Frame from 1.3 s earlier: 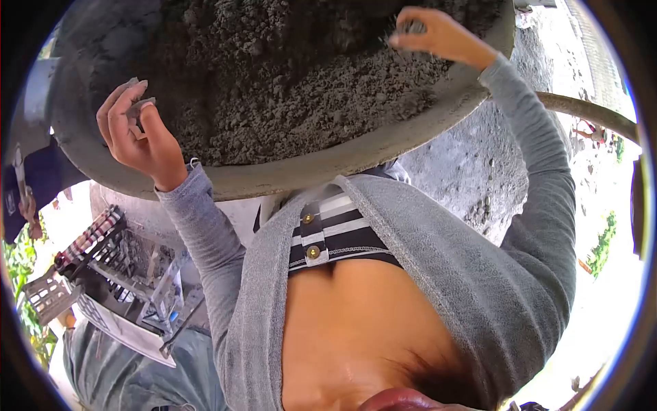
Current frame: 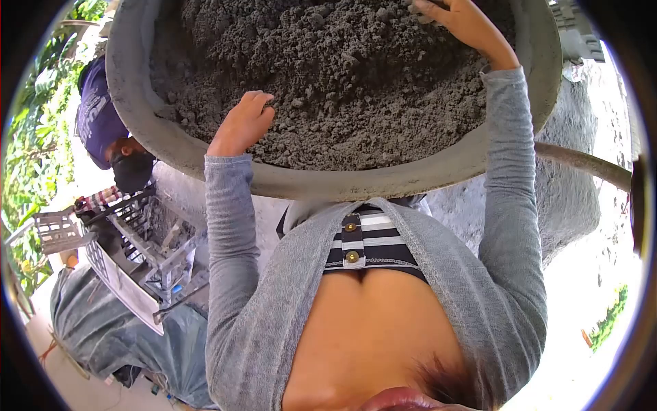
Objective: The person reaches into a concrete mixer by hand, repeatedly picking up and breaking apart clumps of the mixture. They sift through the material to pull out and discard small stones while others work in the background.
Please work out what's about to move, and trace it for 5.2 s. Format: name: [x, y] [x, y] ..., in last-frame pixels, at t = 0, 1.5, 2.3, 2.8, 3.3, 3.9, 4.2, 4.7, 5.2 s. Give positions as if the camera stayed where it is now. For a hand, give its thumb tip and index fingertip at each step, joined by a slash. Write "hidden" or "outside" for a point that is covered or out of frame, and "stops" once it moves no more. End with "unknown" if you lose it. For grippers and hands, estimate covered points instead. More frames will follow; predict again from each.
left hand: [268, 109]/[272, 96] [245, 89]/[266, 64] [169, 38]/[158, 30] [321, 102]/[303, 70] [398, 131]/[357, 114] [227, 9]/[245, 24] [269, 63]/[272, 44] [282, 115]/[299, 84] [285, 109]/[291, 89]
right hand: [416, 2]/[414, 1] [396, 42]/[386, 31] [368, 7]/[361, 4] [335, 105]/[309, 31] [469, 70]/[471, 38] [503, 8]/outside [387, 43]/[381, 10] [384, 75]/[375, 60] [376, 119]/[360, 109]

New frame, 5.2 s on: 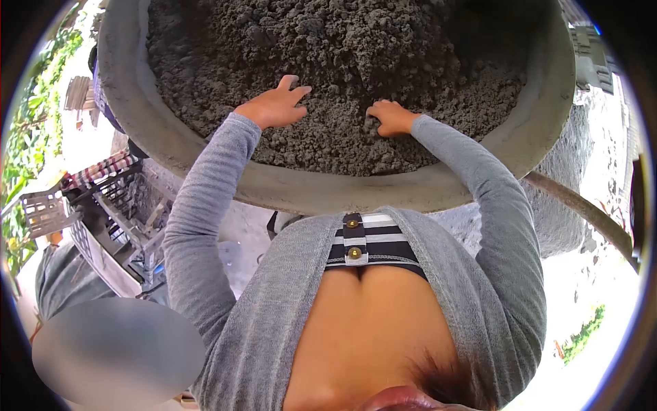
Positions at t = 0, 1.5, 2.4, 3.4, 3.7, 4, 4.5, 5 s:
left hand: [297, 111]/[304, 89] [284, 62]/[271, 25] [330, 106]/[331, 89] outside [399, 132]/[388, 77] [377, 183]/[379, 143] [271, 101]/[272, 87] [260, 105]/[259, 79]
right hand: [383, 127]/[368, 113] [414, 89]/[410, 72] [421, 73]/[424, 56] [360, 29]/outside [392, 31]/outside [483, 72]/[470, 32] [427, 121]/[421, 92] [399, 100]/[407, 91]

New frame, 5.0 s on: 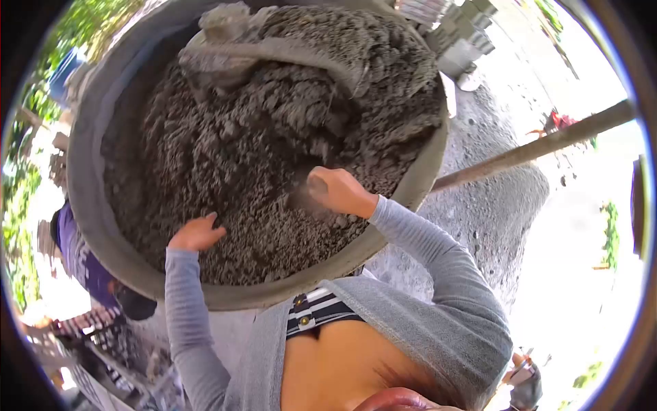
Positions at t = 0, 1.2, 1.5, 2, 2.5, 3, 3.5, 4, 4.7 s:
cement-coated stone: [317, 185] [429, 141] [597, 183] hidden hidden hidden hidden hidden hidden
left hand: [222, 231]/[214, 211] [231, 238]/[230, 217] [233, 235]/[224, 231] [223, 228]/[217, 215] [209, 222]/[208, 206] [196, 212]/[194, 196] [187, 210]/[184, 184] [121, 250]/[109, 216] [129, 251]/[142, 232]
right hand: [312, 189]/[316, 180] [421, 145]/[431, 140] [619, 141]/[618, 135] [155, 141]/[169, 124] [291, 197]/[297, 181] [301, 190]/[308, 182] [305, 176]/[307, 169] [292, 154]/[310, 133] [302, 131]/[304, 120]

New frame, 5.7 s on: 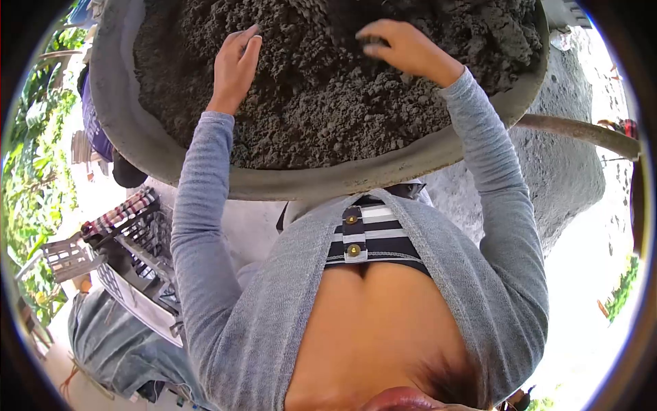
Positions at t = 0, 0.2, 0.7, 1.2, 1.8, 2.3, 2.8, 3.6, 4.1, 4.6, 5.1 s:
small dark stone: hidden hidden hidden [231, 21] [274, 56] hidden hidden hidden hidden hidden hidden
left hand: [262, 40]/[258, 26] [274, 54]/[267, 32] [265, 81]/[265, 68] [269, 85]/[271, 78] [264, 65]/[273, 52] unknown
right hand: [370, 40]/[368, 26] [371, 33]/[373, 29] [363, 56]/[372, 53] [363, 63]/[385, 66] [373, 71]/[382, 64] [378, 64]/[385, 57] [376, 67]/[382, 59] [408, 80]/[402, 59] [162, 74]/[154, 11] outside unknown

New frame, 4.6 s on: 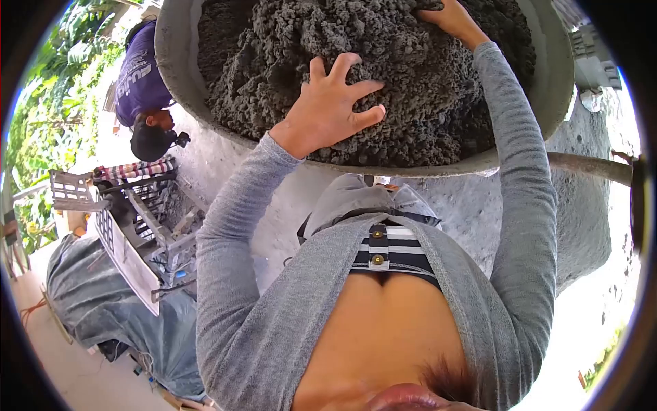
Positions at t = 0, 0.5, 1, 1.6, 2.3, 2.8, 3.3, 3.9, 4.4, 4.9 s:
gray concrete clump: hidden hidden [422, 137] [436, 78] [454, 71] [457, 85] hidden hidden hidden hidden
left hand: [377, 111]/[375, 86] [366, 85]/[368, 93] [363, 122]/[369, 121] [339, 87]/[354, 82] [332, 83]/[340, 79] [335, 85]/[349, 74] [316, 75]/[328, 56] [259, 68]/[271, 47] [238, 60]/[240, 39] [199, 37]/[193, 19]
right hand: [417, 12]/outside [537, 3]/outside [422, 136]/[416, 116] [428, 108]/[424, 86] [455, 87]/[451, 68] [452, 98]/[454, 78] [472, 83]/[464, 74] [455, 87]/[450, 76] [412, 65]/[411, 59] [346, 32]/[347, 18]

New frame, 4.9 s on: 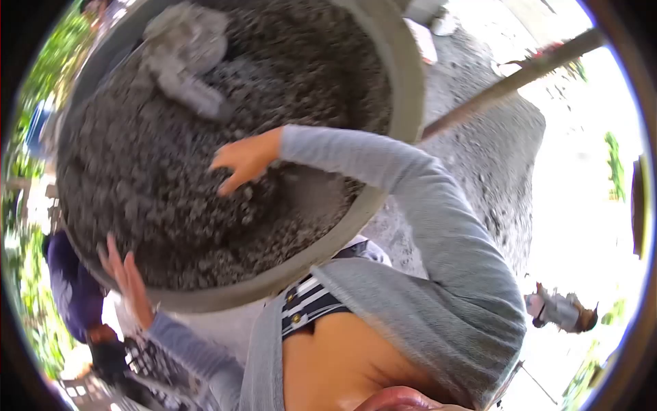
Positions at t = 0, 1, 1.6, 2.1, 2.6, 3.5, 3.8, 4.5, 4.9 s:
small gray stone: hidden hidden hidden [219, 276] [191, 307] hidden hidden hidden hidden
left hand: [126, 252]/[109, 236] [167, 283]/[147, 243] [217, 336]/[217, 316] [202, 339]/[198, 318] [171, 357]/[175, 338] [218, 365]/[201, 338] [215, 330]/[204, 310] [229, 327]/[226, 306] [217, 327]/[214, 306]
right hand: [225, 193]/[217, 168] [178, 237]/[171, 161] [230, 241]/[253, 164] [243, 284]/[233, 271] [204, 323]/[192, 308] [224, 290]/[224, 283] [227, 291]/[225, 283] [229, 289]/[229, 282] [220, 291]/[219, 281]

